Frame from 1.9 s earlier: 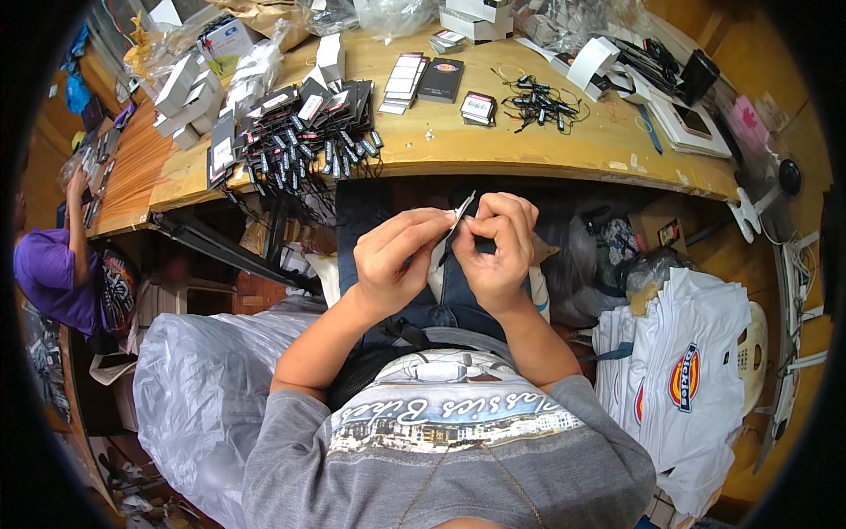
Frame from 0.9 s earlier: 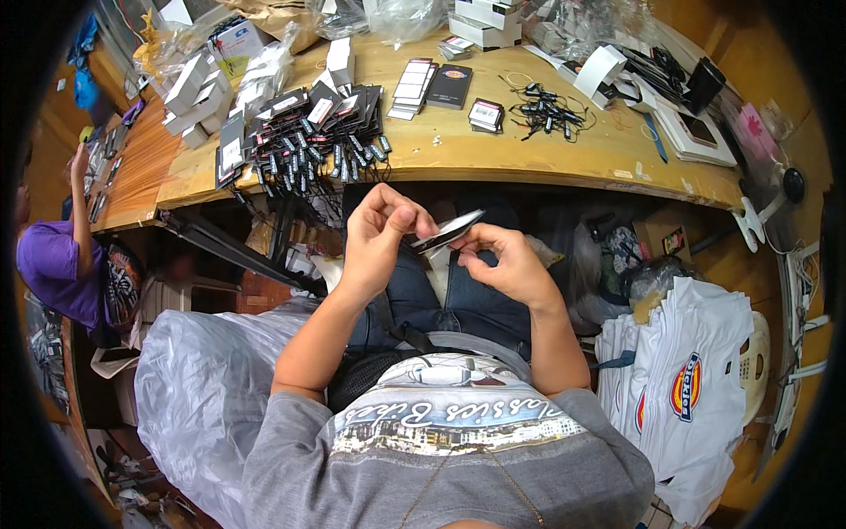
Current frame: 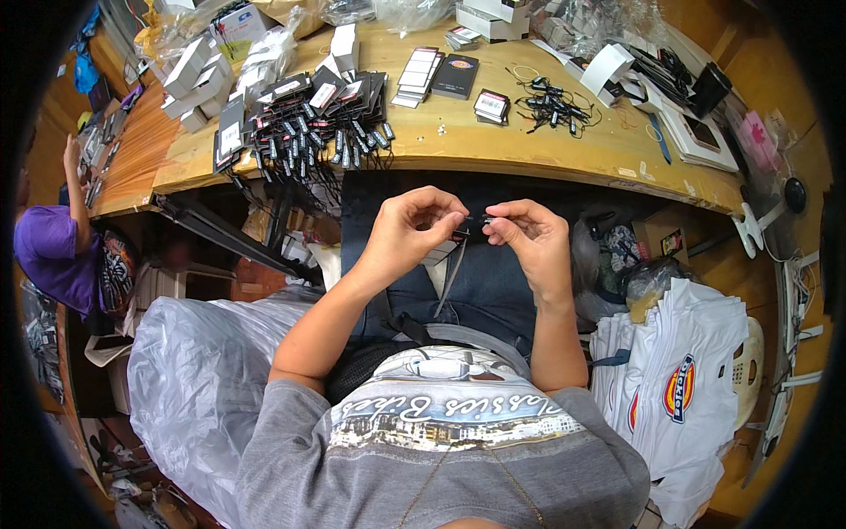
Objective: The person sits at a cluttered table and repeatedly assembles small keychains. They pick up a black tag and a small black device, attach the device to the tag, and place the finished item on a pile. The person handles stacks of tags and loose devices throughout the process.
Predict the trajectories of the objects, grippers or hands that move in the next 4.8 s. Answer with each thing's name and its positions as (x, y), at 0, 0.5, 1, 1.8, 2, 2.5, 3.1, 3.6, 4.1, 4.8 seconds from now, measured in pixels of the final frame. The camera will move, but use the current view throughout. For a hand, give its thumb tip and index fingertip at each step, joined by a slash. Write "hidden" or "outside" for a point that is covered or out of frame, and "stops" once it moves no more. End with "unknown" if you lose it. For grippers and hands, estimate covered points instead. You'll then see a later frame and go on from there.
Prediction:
black hang tag set with cord: (456, 251) (447, 248) (453, 244) (480, 212) (480, 210) (419, 104) (322, 97) stops
black hang tag set with barcode label: (456, 75) (456, 75) (456, 75) (456, 75) (456, 75) (456, 75) (456, 75) (456, 75) (456, 75) (495, 79)
left hand: (457, 220)/(460, 212) (459, 219)/(456, 201) (470, 216)/(461, 207) (485, 215)/(482, 207) (476, 214)/(469, 199) (402, 87)/(419, 78) (321, 57)/(343, 46) (453, 85)/(434, 62) (457, 70)/(434, 57) (461, 54)/(441, 41)
right hand: (494, 223)/(490, 209) (487, 226)/(485, 213) (487, 223)/(484, 213) (502, 182)/(508, 187) (502, 180)/(506, 183) (453, 183)/(455, 169) (430, 123)/(424, 118) (484, 121)/(482, 109) (553, 104)/(546, 88) (486, 83)/(496, 61)

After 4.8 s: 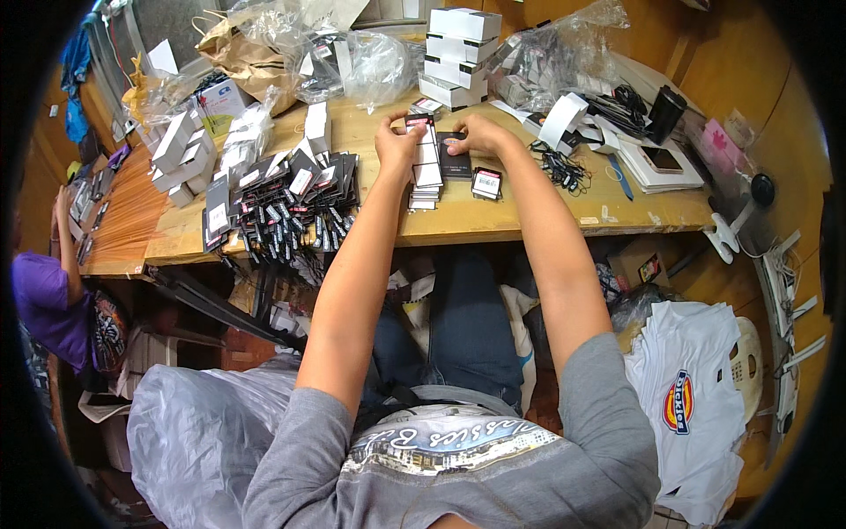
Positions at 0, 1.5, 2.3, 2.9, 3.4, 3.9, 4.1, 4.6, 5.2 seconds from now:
black hang tag set with barcode label: (455, 155) (441, 129) (438, 128) (439, 132) (458, 139) (514, 156) (511, 167) (541, 177) (495, 280)
black cord with plastic seal: hidden hidden hidden (530, 152) (540, 99) (526, 89) (568, 77) (539, 106) hidden
left hand: (424, 127)/(405, 115) (422, 102)/(419, 93) (431, 109)/(430, 101) (433, 113)/(433, 105) (452, 118)/(457, 110) (513, 131)/(513, 125) (513, 146)/(508, 137) (530, 146)/(535, 141) (482, 265)/(488, 247)
right hand: (450, 151)/(458, 128) (462, 105)/(469, 99) (536, 143)/(533, 140) (528, 148)/(529, 147) (545, 78)/(540, 72) (540, 67)/(533, 58) (575, 52)/(567, 42) (572, 90)/(566, 79) (631, 215)/(629, 205)

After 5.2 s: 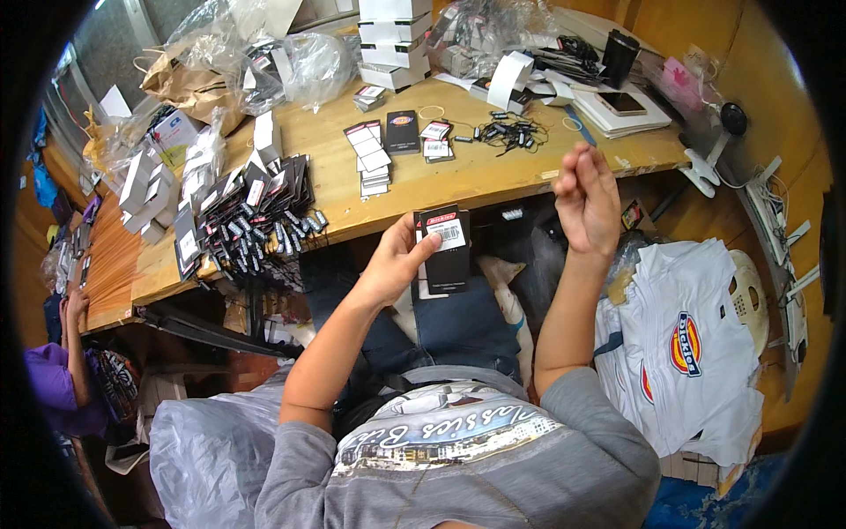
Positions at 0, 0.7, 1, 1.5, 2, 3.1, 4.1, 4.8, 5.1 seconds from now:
black hang tag set with barcode label: (446, 249) (429, 266) (428, 266) (425, 261) (422, 260) (413, 278) (391, 276) (427, 294) (418, 318)
black cord with plastic seal: hidden hidden hidden hidden hidden hidden (419, 286) (446, 276) (443, 279)
left hand: (443, 238)/(447, 219) (431, 270)/(435, 249) (426, 275)/(435, 252) (414, 270)/(412, 250) (406, 262)/(419, 245) (403, 280)/(416, 265) (355, 238)/(359, 241) (419, 282)/(414, 265) (422, 285)/(409, 271)
right hand: (587, 159)/(583, 149) (457, 262)/(458, 263) (447, 258)/(447, 258) (443, 264)/(448, 261) (442, 262)/(449, 260) (429, 277)/(436, 270) (428, 292)/(430, 286) (446, 282)/(444, 270) (446, 286)/(444, 274)

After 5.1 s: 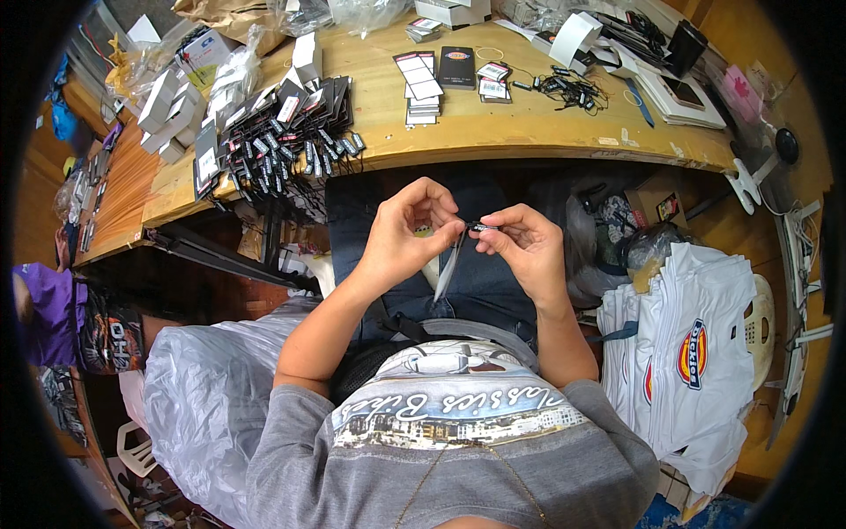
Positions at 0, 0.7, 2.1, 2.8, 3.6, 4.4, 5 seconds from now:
black hang tag set with barcode label: (448, 264) (452, 263) (389, 82) (362, 94) stops
black cord with plastic seal: (478, 227) (474, 224) (415, 142) (358, 136) stops
long white label tag: (419, 75) (419, 75) (419, 75) (419, 75) (396, 45) (378, 59) (364, 69)
left hand: (461, 229)/(448, 211) (470, 219)/(463, 199) (396, 67)/(413, 60) (386, 54)/(398, 45) (382, 23)/(384, 6) (328, 23)/(341, 31) (366, 36)/(358, 34)
right hand: (486, 234)/(486, 221) (484, 228)/(485, 220) (411, 174)/(412, 173) (462, 54)/(461, 53) (445, 50)/(446, 36) (375, 160)/(372, 152) (427, 58)/(435, 43)

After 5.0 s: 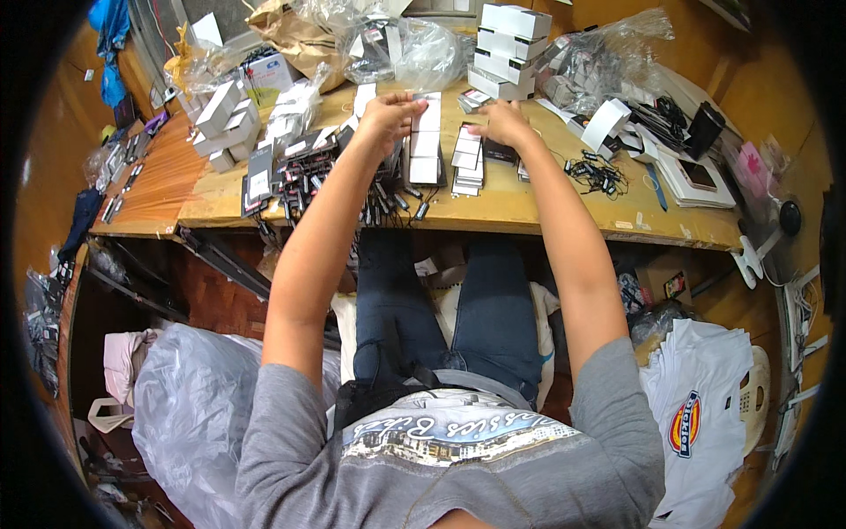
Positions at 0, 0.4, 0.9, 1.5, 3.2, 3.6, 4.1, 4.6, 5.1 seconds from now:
black hang tag set with barcode label: (498, 148) (498, 148) (501, 143) (522, 125) (515, 165) (523, 173) (493, 197) (489, 228) (485, 239)
long white label tag: (424, 138) (421, 134) (435, 133) (480, 164) (496, 203) (502, 215) (488, 241) (485, 277) hidden
black cord with plastic seal: hidden hidden hidden hidden hidden hidden (567, 167) (647, 87) (530, 245)
left hand: (425, 102)/(417, 98) (412, 91)/(409, 92) (429, 91)/(425, 91) (466, 123)/(470, 132) (507, 120)/(500, 121) (517, 136)/(510, 132) (458, 147)/(476, 146) (482, 198)/(473, 182) (491, 227)/(485, 216)
right hand: (472, 130)/(480, 116) (481, 114)/(483, 107) (500, 137)/(518, 125) (521, 108)/(537, 97) (538, 113)/(537, 109) (556, 121)/(559, 122) (572, 159)/(573, 160) (665, 64)/(662, 57) (534, 229)/(533, 226)

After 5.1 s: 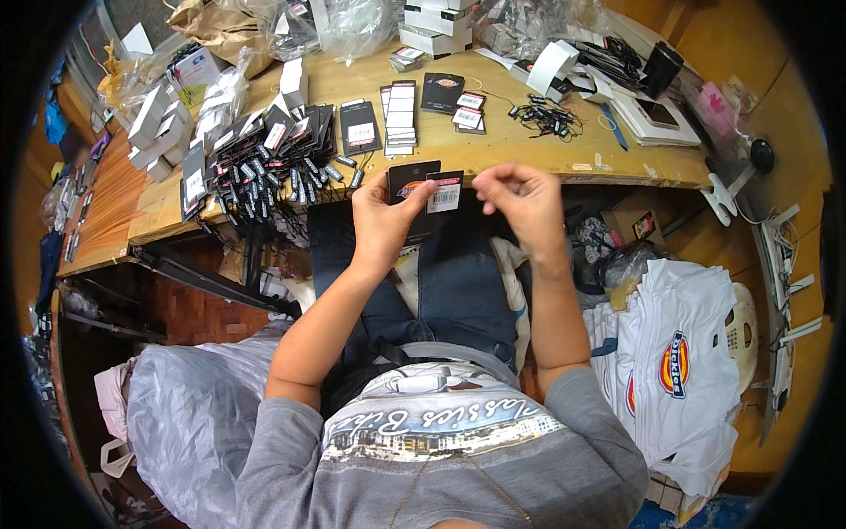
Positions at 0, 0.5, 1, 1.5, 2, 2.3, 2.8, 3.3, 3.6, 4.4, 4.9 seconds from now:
black hang tag set with barcode label: (420, 198) (436, 210) (426, 223) (423, 225) (419, 235) (422, 233) (434, 233) (402, 264) (426, 239) (428, 276) (413, 290)
black cord with plastic seal: (477, 198) (472, 283) (445, 262) (441, 275) (432, 271) (436, 276) (443, 283) (451, 263) (455, 251) stops
left hand: (433, 184)/(425, 174) (439, 213)/(435, 197) (424, 222)/(428, 206) (415, 233)/(411, 215) (400, 223)/(405, 207) (409, 230)/(411, 224) (417, 245)/(424, 234) (411, 233)/(411, 232) (344, 197)/(349, 204) (435, 251)/(438, 224) (437, 256)/(440, 234)
right hand: (479, 180)/(479, 177) (458, 209)/(465, 215) (446, 215)/(451, 219) (442, 226)/(448, 231) (438, 230)/(447, 232) (433, 237)/(443, 240) (432, 245)/(442, 246) (420, 254)/(423, 250) (457, 256)/(447, 246) (466, 247)/(462, 238) (462, 252)/(460, 244)

